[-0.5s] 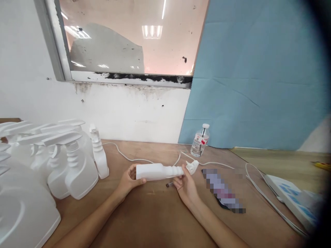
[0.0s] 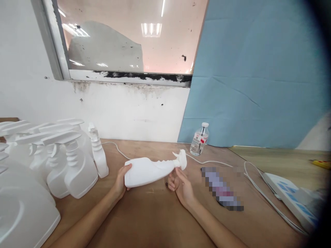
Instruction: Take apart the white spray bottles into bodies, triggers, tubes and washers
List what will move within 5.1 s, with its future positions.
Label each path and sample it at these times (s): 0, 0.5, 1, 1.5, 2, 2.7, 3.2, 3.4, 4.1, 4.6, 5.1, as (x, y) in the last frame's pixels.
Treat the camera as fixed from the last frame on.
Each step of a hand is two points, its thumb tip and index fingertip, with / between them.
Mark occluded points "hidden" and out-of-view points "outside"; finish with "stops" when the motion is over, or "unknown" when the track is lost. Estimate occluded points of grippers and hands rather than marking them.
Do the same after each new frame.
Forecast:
white spray bottle body: (146, 172) (147, 174) (142, 167) (134, 154) (156, 156) (170, 156) stops
white spray trigger head: (180, 159) (181, 167) (193, 159) (208, 162) (186, 162) (169, 167) (165, 166) (157, 161) (162, 167) (159, 170) (158, 171)
thin translucent dip tube: hidden hidden (178, 159) (178, 155) (161, 185) (152, 207) (142, 197) (136, 192) (141, 207) (183, 215) (200, 228)
small gray screwdriver: (167, 184) (167, 184) (167, 184) (167, 184) (167, 184) (176, 176) (180, 173) (181, 172) (194, 178) stops
left hand: (131, 164)/(135, 171) (135, 164)/(136, 169) (127, 160)/(132, 161) (123, 153)/(124, 155) (153, 160)/(148, 154) (164, 180)/(167, 173) (160, 177)/(162, 167) (153, 167)/(155, 159) (161, 178)/(162, 168) (160, 168)/(157, 162) (162, 173)/(160, 170)
right hand: (176, 167)/(174, 172) (177, 165)/(177, 167) (186, 162)/(185, 160) (206, 161)/(203, 158) (186, 163)/(182, 163) (165, 177)/(162, 171) (169, 173)/(165, 169) (177, 170)/(175, 169) (171, 171)/(169, 176) (163, 178)/(163, 172) (163, 176)/(166, 181)

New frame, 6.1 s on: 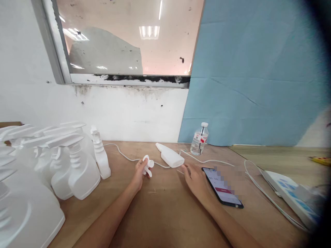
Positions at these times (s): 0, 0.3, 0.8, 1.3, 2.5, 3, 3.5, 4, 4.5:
white spray trigger head: (148, 165) (147, 168) (152, 171) (154, 175) (153, 175) (152, 174) (154, 173) (153, 171) (153, 167)
thin translucent dip tube: (182, 173) (209, 198) stops
small white ring washer: hidden hidden hidden hidden hidden hidden (159, 171) (151, 196) (152, 195)
small gray screwdriver: (192, 173) (190, 170) (184, 180) (184, 191) (180, 188) (172, 195) (173, 198) (183, 187) (173, 192)
left hand: (148, 158)/(148, 162) (147, 158)/(150, 167) (152, 162)/(155, 167) (154, 162)/(156, 171) (155, 164)/(158, 168) (154, 163)/(156, 165) (153, 161)/(155, 169) (153, 163)/(151, 163) (153, 165)/(153, 161)
right hand: (184, 167)/(183, 166) (192, 172)/(189, 168) (173, 172)/(173, 177) (172, 182)/(172, 184) (169, 180)/(165, 186) (162, 187)/(156, 184) (165, 186)/(156, 179) (174, 176)/(168, 190) (164, 182)/(160, 202)

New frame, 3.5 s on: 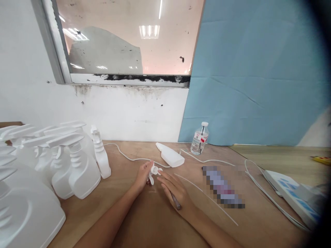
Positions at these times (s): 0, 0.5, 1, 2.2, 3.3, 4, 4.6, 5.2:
white spray trigger head: (154, 172) (153, 170) (153, 166) (159, 177) stops
small white ring washer: (159, 170) (151, 195) (152, 195) (169, 180) hidden hidden hidden (170, 180)
small gray screwdriver: (173, 197) (183, 187) (173, 192) (184, 183) (186, 181) hidden hidden hidden
white spray bottle body: (102, 161) (102, 161) (102, 161) (102, 161) (175, 217) (173, 189) (176, 188) (155, 165)
white spray trigger head: (95, 133) (95, 133) (95, 133) hidden (172, 169) (193, 162) (193, 162) (190, 162)
left hand: (152, 161)/(155, 168) (153, 162)/(151, 162) (153, 164)/(153, 160) (104, 136)/(116, 132) (169, 170)/(165, 159) (153, 181)/(154, 163) (167, 218)/(174, 196) (142, 163)/(143, 161)
right hand: (165, 185)/(156, 179) (174, 175)/(168, 190) (164, 181)/(160, 201) (176, 171)/(172, 185) (175, 174)/(171, 182) (191, 162)/(185, 162) (192, 162)/(184, 161) (185, 163)/(186, 168)

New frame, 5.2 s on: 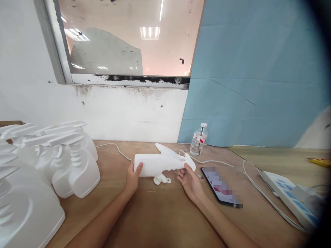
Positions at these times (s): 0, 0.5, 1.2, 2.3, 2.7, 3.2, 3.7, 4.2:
small gray screwdriver: hidden (193, 176) hidden hidden hidden hidden (208, 164) (198, 165)
white spray bottle body: (154, 165) (152, 164) (152, 163) (134, 153) (146, 152) (153, 152) stops
white spray trigger head: (188, 163) (188, 163) (196, 168) (201, 164) (190, 161) (199, 162) (198, 154) (187, 160)
thin translucent dip tube: hidden hidden (183, 163) (162, 165) (157, 166) (163, 161) (198, 198) hidden
left hand: (141, 162)/(143, 161) (135, 156)/(139, 163) (134, 156)/(138, 159) (133, 155)/(127, 157) (146, 156)/(139, 151) (146, 158)/(146, 155) (145, 159)/(145, 159) (161, 187)/(165, 183)
right hand: (184, 164)/(185, 168) (181, 170)/(184, 168) (190, 168)/(191, 162) (195, 162)/(195, 166) (183, 160)/(185, 162) (192, 161)/(190, 160) (197, 158)/(193, 159) (186, 163)/(185, 164)

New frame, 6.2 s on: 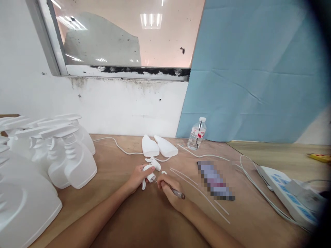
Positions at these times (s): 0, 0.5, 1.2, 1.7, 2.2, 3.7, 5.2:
small gray screwdriver: (174, 190) (170, 199) (162, 200) (161, 201) (164, 202) (184, 176) (184, 172)
white spray trigger head: (148, 175) (146, 175) (143, 172) (144, 172) (144, 171) (143, 162) (141, 165)
small white ring washer: hidden hidden hidden (148, 168) (147, 168) (162, 172) (162, 172)
left hand: (155, 167)/(153, 172) (152, 164)/(151, 173) (147, 159)/(148, 170) (146, 159)/(147, 168) (146, 159)/(148, 168) (144, 160)/(145, 159) (75, 122)/(67, 118)
right hand: (163, 182)/(160, 190) (158, 188)/(158, 199) (154, 189)/(146, 190) (153, 185)/(144, 183) (155, 187)/(146, 183) (177, 163)/(172, 167) (177, 163)/(175, 170)

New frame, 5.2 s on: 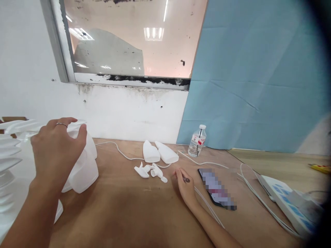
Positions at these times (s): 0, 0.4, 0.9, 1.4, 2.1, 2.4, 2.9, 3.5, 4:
small gray screwdriver: (184, 178) (184, 178) (182, 183) hidden hidden hidden (191, 178) (192, 179) (195, 177)
white spray bottle body: (84, 172) (83, 173) (113, 188) (172, 221) (159, 177) (160, 177) (147, 169) (135, 160) (121, 149)
white spray trigger head: (74, 131) (76, 136) (107, 150) (158, 186) (188, 165) (188, 166) (182, 164) (182, 171) (184, 165)
thin translucent dip tube: hidden hidden hidden hidden hidden hidden hidden (166, 166) (158, 158)
left hand: (83, 127)/(76, 123) (79, 136)/(78, 132) (114, 145)/(109, 136) (161, 175)/(157, 176) (139, 166)/(149, 165) (155, 196)/(150, 167) (135, 164)/(136, 164) (120, 155)/(123, 162) (115, 153)/(117, 155)
right hand: (177, 169)/(175, 177) (177, 169)/(176, 176) (170, 172)/(167, 179) unknown

